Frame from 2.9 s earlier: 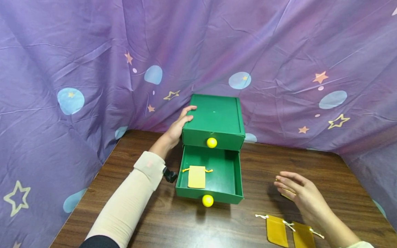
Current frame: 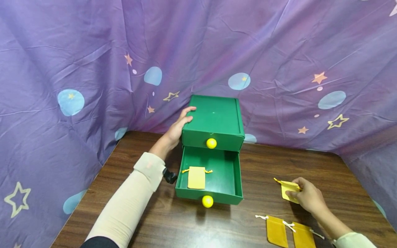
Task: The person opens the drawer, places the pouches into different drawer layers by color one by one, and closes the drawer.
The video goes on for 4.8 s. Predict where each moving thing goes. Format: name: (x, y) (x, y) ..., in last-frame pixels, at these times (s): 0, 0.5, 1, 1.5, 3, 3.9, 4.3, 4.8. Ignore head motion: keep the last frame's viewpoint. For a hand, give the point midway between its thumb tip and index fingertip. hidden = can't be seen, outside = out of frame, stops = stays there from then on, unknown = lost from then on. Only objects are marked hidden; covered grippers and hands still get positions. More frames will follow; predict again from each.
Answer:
light yellow drawstring pouch: (290, 191) (291, 191) (291, 191) (290, 189) (281, 186) (272, 184) (266, 182) (258, 177)
right hand: (292, 187) (293, 184) (293, 185) (291, 183) (281, 179) (273, 177) (267, 173) (260, 170)

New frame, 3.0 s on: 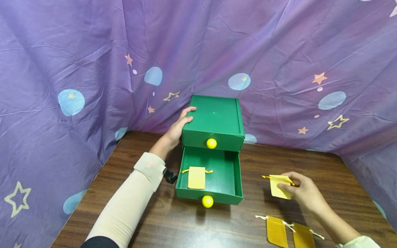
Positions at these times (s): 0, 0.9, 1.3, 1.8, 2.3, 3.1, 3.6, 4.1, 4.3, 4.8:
light yellow drawstring pouch: (280, 187) (271, 184) (265, 182) (257, 177) (245, 174) (228, 176) (219, 183) stops
right hand: (281, 180) (273, 177) (267, 174) (260, 170) (248, 166) (235, 167) (229, 170) (228, 172) (227, 171) (227, 168)

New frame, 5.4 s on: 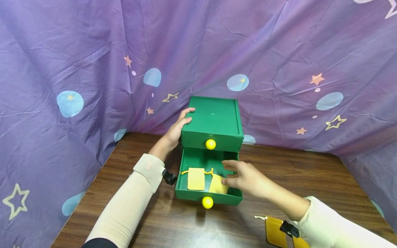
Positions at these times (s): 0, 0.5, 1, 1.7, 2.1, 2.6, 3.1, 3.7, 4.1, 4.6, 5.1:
right hand: (227, 170) (225, 175) (223, 183) (223, 194) (222, 201) (221, 205) (216, 205) (212, 199) (208, 200) (208, 197) (208, 190)

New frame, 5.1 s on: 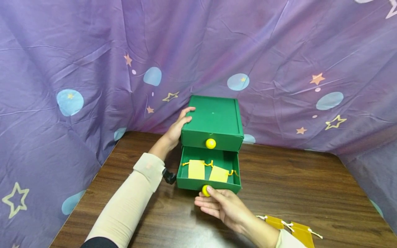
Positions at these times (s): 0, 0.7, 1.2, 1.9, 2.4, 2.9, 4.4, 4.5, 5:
green drawer with yellow knob: (209, 173) (209, 168) (209, 165) (209, 163) (210, 161) (210, 159) (210, 156) stops
right hand: (208, 189) (209, 179) (209, 175) (209, 170) (210, 165) (211, 160) (213, 161) (214, 162) (214, 167)

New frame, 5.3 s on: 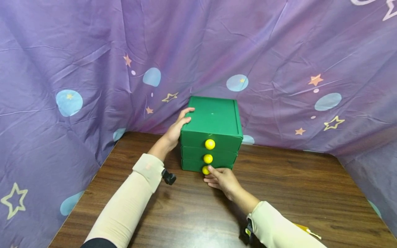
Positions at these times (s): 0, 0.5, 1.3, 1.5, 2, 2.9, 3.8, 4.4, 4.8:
green drawer with yellow knob: (207, 167) (206, 166) (207, 166) (207, 166) (207, 168) (206, 172) (206, 177) (206, 181) (206, 182)
right hand: (213, 168) (211, 169) (210, 169) (210, 169) (210, 170) (209, 177) (209, 188) (208, 195) (207, 199)

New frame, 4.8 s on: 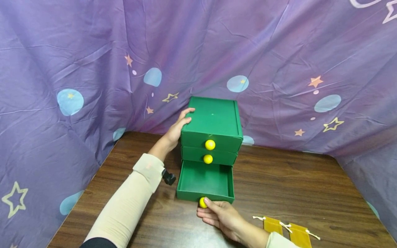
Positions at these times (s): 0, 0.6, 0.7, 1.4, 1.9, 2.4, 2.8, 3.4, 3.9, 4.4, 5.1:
right hand: (207, 199) (206, 206) (206, 206) (208, 210) (215, 218) (228, 223) (238, 223) (253, 216) (266, 214) (276, 210) (276, 215)

